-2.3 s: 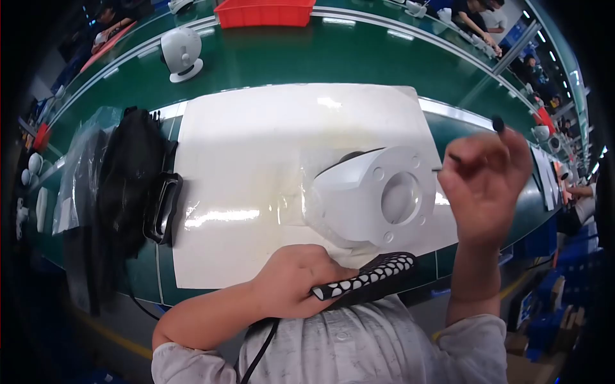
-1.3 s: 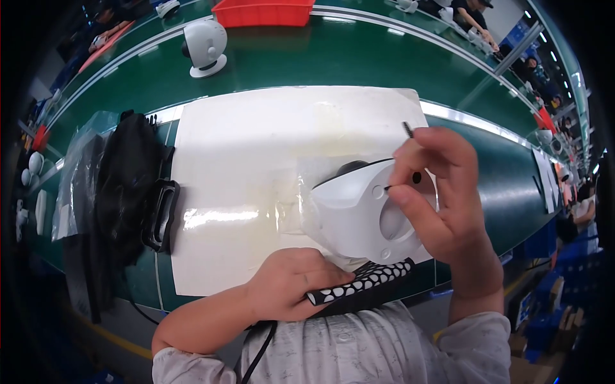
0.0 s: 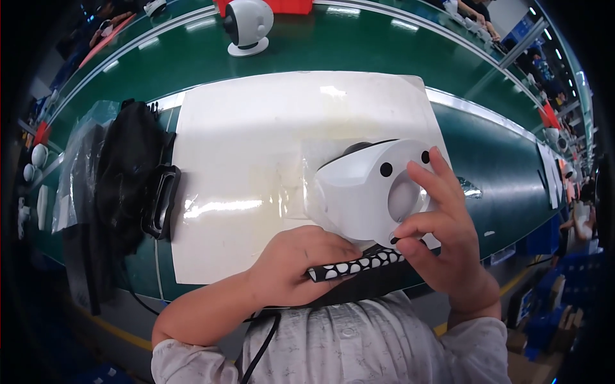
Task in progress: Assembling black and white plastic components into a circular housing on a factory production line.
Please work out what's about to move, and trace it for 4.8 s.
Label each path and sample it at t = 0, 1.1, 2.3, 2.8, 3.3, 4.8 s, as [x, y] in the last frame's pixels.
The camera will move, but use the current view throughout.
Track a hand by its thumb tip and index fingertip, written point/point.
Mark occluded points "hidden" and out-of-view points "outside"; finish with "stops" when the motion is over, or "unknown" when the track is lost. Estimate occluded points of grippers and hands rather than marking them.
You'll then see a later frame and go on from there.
black sheet of adhesive pads: [360, 274] [365, 273] [404, 265] [392, 258] [390, 259] [368, 220]
white round fan housing with base: [377, 190] [385, 194] [419, 185] [405, 187] [402, 188] [434, 36]
left hand: [339, 273]/[354, 258] [342, 275]/[340, 267] [377, 268]/[377, 257] [366, 264]/[370, 247] [367, 263]/[376, 244] [342, 229]/[348, 210]
right hand: [401, 241]/[404, 236] [413, 267]/[414, 253] [462, 213]/[472, 178] [453, 216]/[455, 188] [454, 213]/[453, 179] [396, 42]/[403, 50]

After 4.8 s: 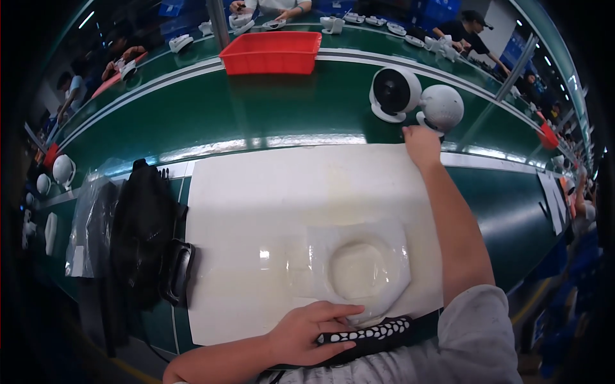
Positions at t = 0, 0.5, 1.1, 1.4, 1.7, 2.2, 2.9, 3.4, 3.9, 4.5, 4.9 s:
black sheet of adhesive pads: [367, 338] [369, 357] [378, 367] [381, 364] [387, 354] [391, 353] [362, 363] [378, 364] [377, 357] [374, 358] [371, 362]
white round fan housing with base: [441, 108] [507, 198] stops
white round fan housing with base: [395, 93] [411, 107] [388, 273] [388, 273] [388, 273] [388, 273] [388, 273] [389, 278] [387, 283] stops
left hand: [347, 345]/[353, 332] [346, 358]/[353, 346] [352, 372]/[358, 367] [361, 368]/[363, 359] [370, 358]/[368, 349] [367, 357]/[361, 352] [357, 363]/[355, 359] [352, 365]/[361, 359] [348, 358]/[356, 355] [343, 355]/[355, 354] [335, 361]/[352, 358]
right hand: [404, 127]/[411, 133] [405, 127]/[411, 117] [427, 290]/[429, 261] [403, 366]/[416, 346] [410, 349]/[419, 339] [422, 340]/[436, 335] [383, 380]/outside [444, 294]/[471, 235] [446, 286]/[468, 236] [427, 319]/[430, 311] [428, 315]/[457, 293]

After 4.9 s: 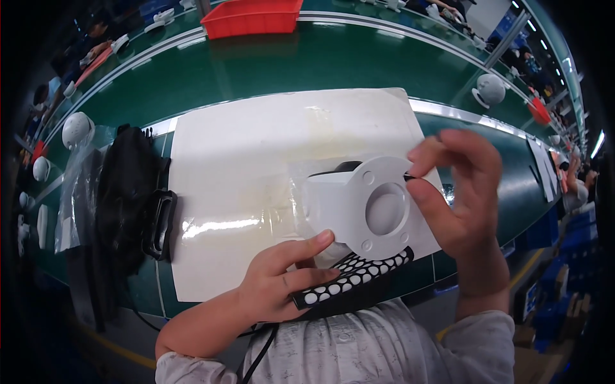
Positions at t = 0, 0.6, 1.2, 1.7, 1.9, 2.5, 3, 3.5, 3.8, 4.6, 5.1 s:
black sheet of adhesive pads: [357, 280] [343, 287] [343, 285] [335, 285] [334, 286] [330, 288] [326, 292] [321, 290] [339, 284] [354, 273] [340, 286]
white round fan housing with base: [368, 208] [355, 212] [351, 209] [352, 211] [354, 214] [352, 214] [351, 220] [352, 220] [352, 217] [366, 208] [401, 67]
left hand: [315, 283]/[333, 271] [307, 286]/[320, 276] [306, 285]/[320, 274] [308, 285]/[322, 275] [308, 287]/[322, 276] [309, 288]/[317, 278] [307, 290]/[311, 282] [304, 290]/[308, 281] [311, 286]/[317, 277] [327, 275]/[328, 266] [304, 298]/[313, 285]
right hand: [415, 187]/[438, 127] [365, 189]/[359, 146] [377, 211]/[358, 193] [355, 254]/[357, 252] [357, 258]/[358, 255] [358, 282]/[356, 254] [355, 288]/[350, 279] [321, 315]/[306, 306] [391, 249]/[410, 211] [405, 230]/[408, 198] [394, 83]/[394, 73]

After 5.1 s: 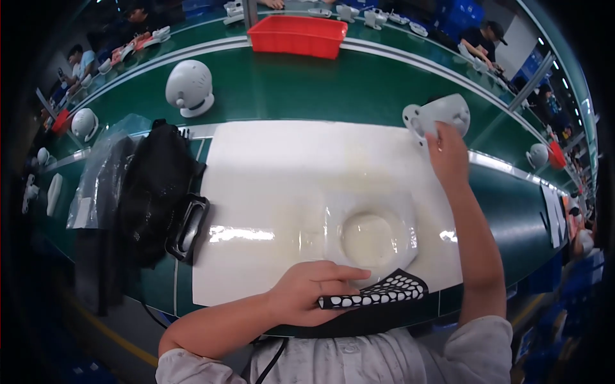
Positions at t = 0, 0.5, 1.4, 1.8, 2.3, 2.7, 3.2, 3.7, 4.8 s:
black sheet of adhesive pads: [377, 298] [377, 308] [380, 288] [370, 287] [354, 292] [325, 288] [303, 292] [350, 295] [339, 314]
white round fan housing with base: [439, 119] [465, 124] stops
white round fan housing with base: [189, 86] [189, 86] [189, 86] [189, 86] [189, 86] [189, 86] [284, 69] [387, 221] [393, 235]
left hand: [345, 306]/[356, 295] [346, 310]/[356, 300] [363, 274]/[357, 259] [356, 274]/[348, 274] [338, 279]/[335, 274] [307, 275]/[308, 271] [297, 275]/[293, 275] [329, 291]/[340, 278] [339, 312]/[347, 303]
right hand: [433, 134]/[434, 125] [414, 137]/[416, 134] [409, 268]/[411, 257] [401, 268]/[401, 257] [414, 270]/[402, 224] [273, 131]/[274, 118] [263, 110]/[264, 95] [429, 195]/[413, 197] [355, 324]/[348, 323]

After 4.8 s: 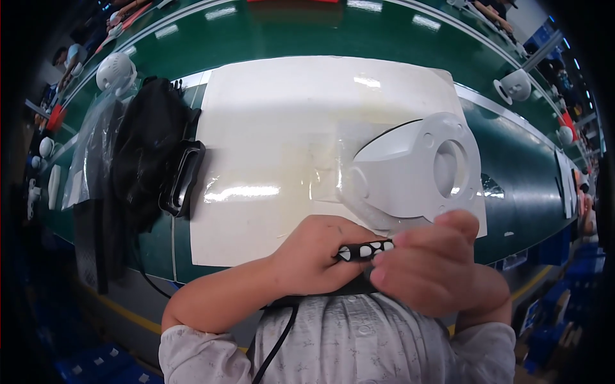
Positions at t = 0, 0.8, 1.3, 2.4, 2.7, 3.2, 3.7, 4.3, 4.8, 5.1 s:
black sheet of adhesive pads: [363, 264] [427, 253] [426, 243] [422, 259] [423, 259] [421, 258] [421, 260] [433, 247] [436, 241] [437, 237]
white round fan housing with base: [415, 171] [415, 171] [415, 171] [414, 169] [421, 165] [430, 169] [430, 169] [430, 169] [446, 167] [452, 163]
left hand: [363, 261]/[374, 247] [405, 254]/[407, 244] [407, 244]/[406, 233] [399, 264]/[404, 249] [398, 261]/[406, 245] [401, 258]/[413, 242] [403, 258]/[404, 246] [410, 250]/[413, 238] [413, 238]/[411, 227] [413, 235]/[411, 224]
right hand: [390, 278]/[382, 276] [499, 186]/[537, 150] [495, 120]/[503, 51] [484, 166]/[479, 125] [474, 201]/[481, 195] [470, 244]/[474, 216] [470, 257]/[482, 230] [497, 192]/[517, 148] [498, 203]/[507, 172] [498, 194]/[506, 160]

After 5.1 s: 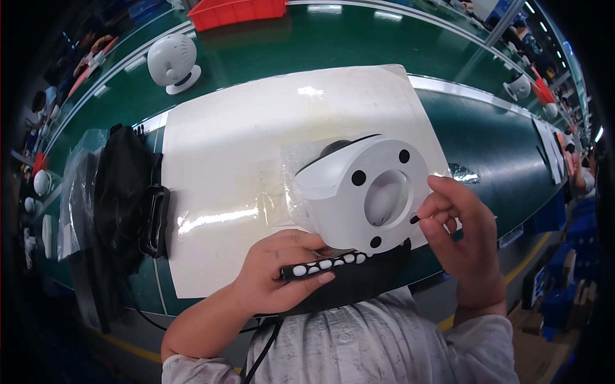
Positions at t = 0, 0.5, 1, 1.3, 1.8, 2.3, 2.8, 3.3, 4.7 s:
black sheet of adhesive pads: [354, 276] [349, 277] [322, 296] [287, 309] [230, 295] [226, 334] [292, 371] [366, 300] [379, 296]
white round fan housing with base: [363, 195] [359, 197] [374, 71] [364, 1] outside stops
white round fan housing with base: [173, 62] [173, 62] [173, 62] [173, 62] [120, 53] [110, 99] [316, 236] [383, 188] [383, 188]
left hand: [327, 276]/[319, 268] [323, 276]/[318, 268] [296, 286]/[299, 275] [261, 293]/[275, 263] [218, 284]/[233, 260] [210, 321]/[219, 297] [269, 366]/[276, 361] [348, 301]/[343, 284] [346, 301]/[344, 294]
right hand: [428, 221]/[428, 183] [434, 214]/[441, 185] [415, 73]/[412, 61] [361, 43]/[360, 41] [161, 97]/[167, 74] [153, 55]/[167, 47] [384, 219]/[376, 179] [412, 293]/[428, 259] [421, 274]/[460, 255]

